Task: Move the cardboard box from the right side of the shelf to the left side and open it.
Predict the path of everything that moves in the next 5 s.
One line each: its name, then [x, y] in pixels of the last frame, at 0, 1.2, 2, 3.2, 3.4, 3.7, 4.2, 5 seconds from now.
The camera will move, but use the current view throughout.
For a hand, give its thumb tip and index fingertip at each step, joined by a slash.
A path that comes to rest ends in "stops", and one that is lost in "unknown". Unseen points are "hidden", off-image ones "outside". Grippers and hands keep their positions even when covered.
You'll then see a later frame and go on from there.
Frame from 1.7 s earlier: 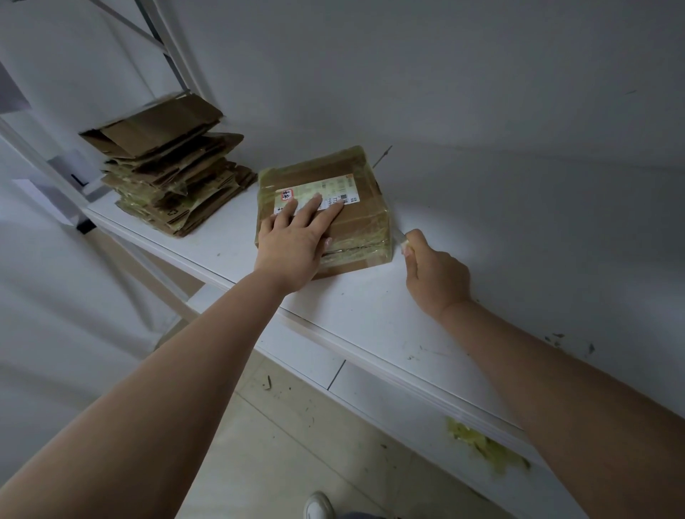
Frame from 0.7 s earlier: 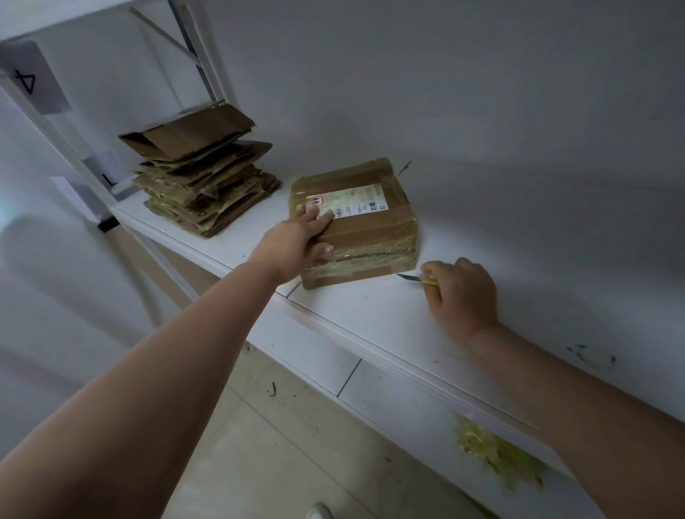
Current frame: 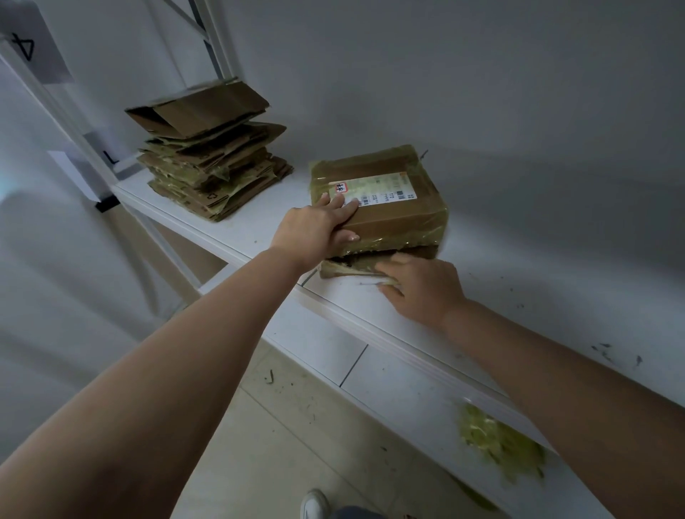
taped cardboard box with shipping label: [379, 209] [367, 218] [372, 218] [374, 213] [374, 212] [374, 222] [377, 220] [364, 217]
yellow utility knife: [387, 282] [410, 243] [433, 248] [427, 225] [426, 224] [425, 227] [455, 221] [421, 187]
left hand: [356, 227]/[357, 194] [331, 254]/[345, 196] [337, 265]/[340, 204] [369, 228]/[331, 199] [354, 225]/[328, 196] [349, 240]/[331, 197] [289, 269]/[302, 191] [308, 161]/[304, 150]
right hand: [378, 279]/[375, 265] [417, 251]/[417, 216] [426, 257]/[417, 211] [393, 222]/[427, 202] [401, 223]/[428, 202] [412, 232]/[422, 200] [441, 238]/[438, 195] [406, 180]/[402, 171]

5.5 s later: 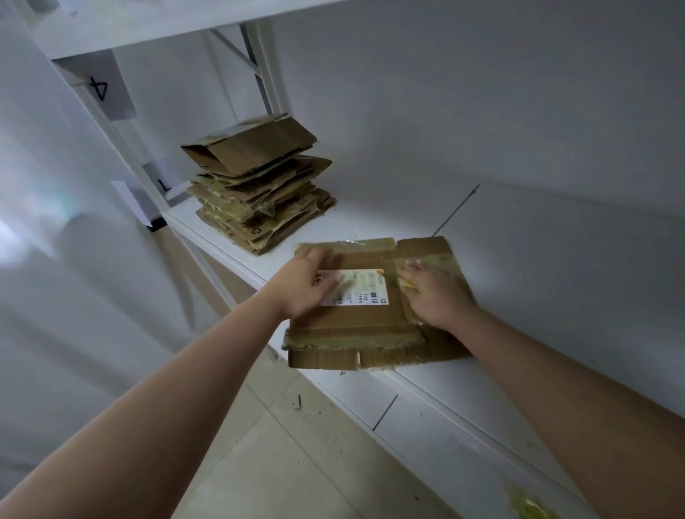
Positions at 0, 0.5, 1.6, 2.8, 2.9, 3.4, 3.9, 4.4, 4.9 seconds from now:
taped cardboard box with shipping label: [377, 303] [385, 305] [404, 300] [408, 296] [408, 296] [419, 290] [417, 289] [409, 296] [329, 208]
yellow utility knife: [405, 284] [399, 297] [421, 268] [421, 310] [424, 306] [502, 272] [497, 295] [484, 296] [400, 258]
left hand: [346, 276]/[334, 247] [379, 303]/[346, 264] [399, 309]/[385, 272] [389, 302]/[380, 274] [391, 305]/[380, 275] [390, 285]/[365, 250] [391, 293]/[331, 274] [381, 314]/[331, 276] [278, 232]/[247, 161]
right hand: [402, 280]/[397, 260] [397, 296]/[391, 262] [419, 270]/[420, 246] [421, 312]/[425, 283] [420, 307]/[423, 281] [497, 276]/[513, 257] [484, 287]/[513, 314] [445, 314]/[494, 303] [358, 261]/[399, 271]

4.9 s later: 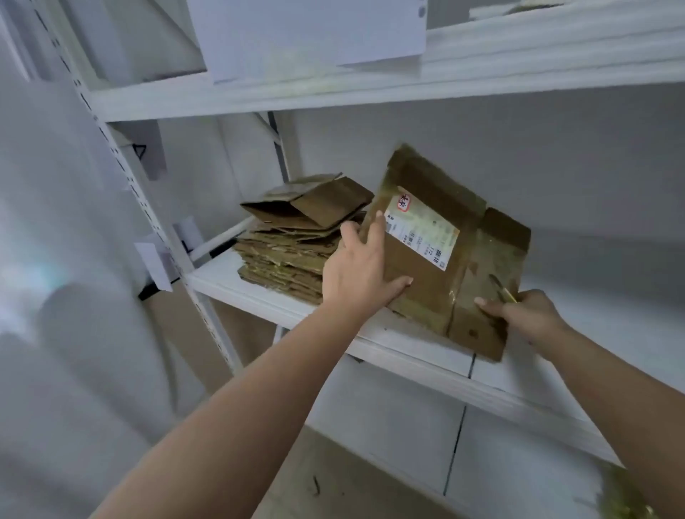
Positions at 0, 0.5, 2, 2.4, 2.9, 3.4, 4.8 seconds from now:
taped cardboard box with shipping label: [444, 251] [321, 177] [296, 185] [305, 227] [307, 230] [305, 228] [283, 188]
yellow utility knife: [507, 293] [404, 195] [337, 163] [326, 227] [332, 225] [330, 228] [325, 198]
left hand: [410, 276]/[374, 210] [290, 186]/[259, 149] [288, 161]/[289, 133] [303, 226]/[313, 206] [306, 225]/[315, 211] [303, 231]/[310, 207] [275, 184]/[284, 180]
right hand: [469, 300]/[498, 307] [381, 184]/[407, 172] [337, 173]/[347, 167] [319, 224]/[332, 208] [323, 220]/[335, 212] [321, 223]/[334, 208] [319, 196]/[329, 191]

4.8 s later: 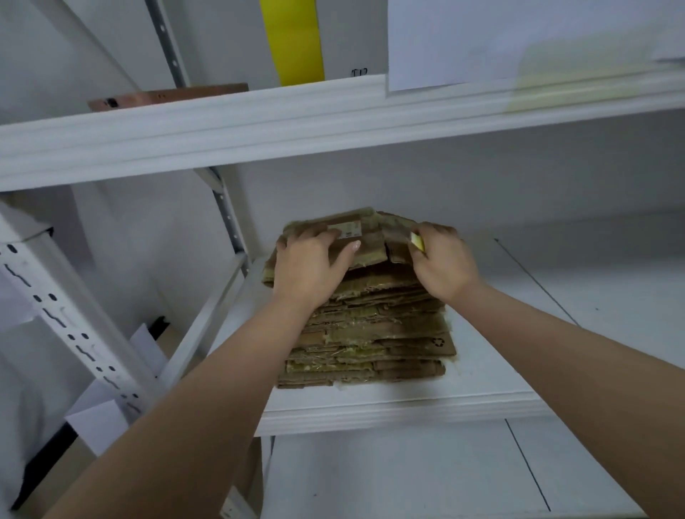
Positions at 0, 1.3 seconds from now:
taped cardboard box with shipping label: [359, 242] [402, 240]
yellow utility knife: [416, 242] [603, 332]
left hand: [354, 239]/[337, 232] [560, 319]/[548, 298]
right hand: [414, 242]/[413, 233] [608, 330]/[593, 318]

